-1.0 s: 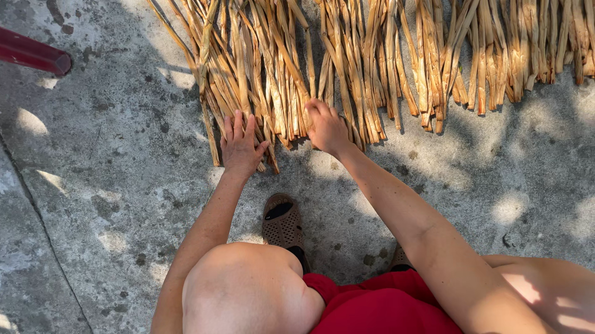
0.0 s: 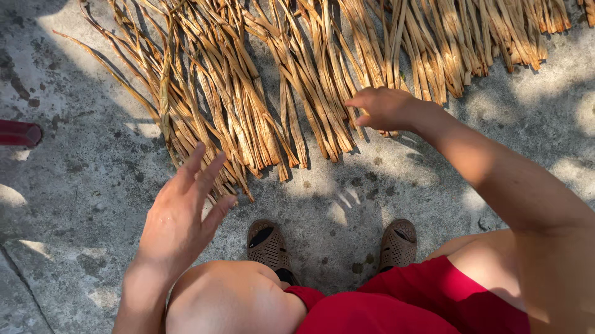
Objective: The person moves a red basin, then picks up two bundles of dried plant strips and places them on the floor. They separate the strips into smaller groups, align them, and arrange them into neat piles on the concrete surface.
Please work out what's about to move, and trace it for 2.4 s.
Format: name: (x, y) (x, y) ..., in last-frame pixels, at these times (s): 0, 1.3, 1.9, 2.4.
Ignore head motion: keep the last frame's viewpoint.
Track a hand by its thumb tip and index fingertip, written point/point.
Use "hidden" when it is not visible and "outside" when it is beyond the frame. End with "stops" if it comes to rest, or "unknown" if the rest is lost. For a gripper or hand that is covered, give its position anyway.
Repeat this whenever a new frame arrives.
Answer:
left hand: (231, 202)/(217, 157) (362, 272)/(349, 233) outside/(347, 293) outside
right hand: (358, 125)/(350, 103) (339, 204)/(329, 183) (441, 246)/(428, 166) (438, 203)/(393, 75)

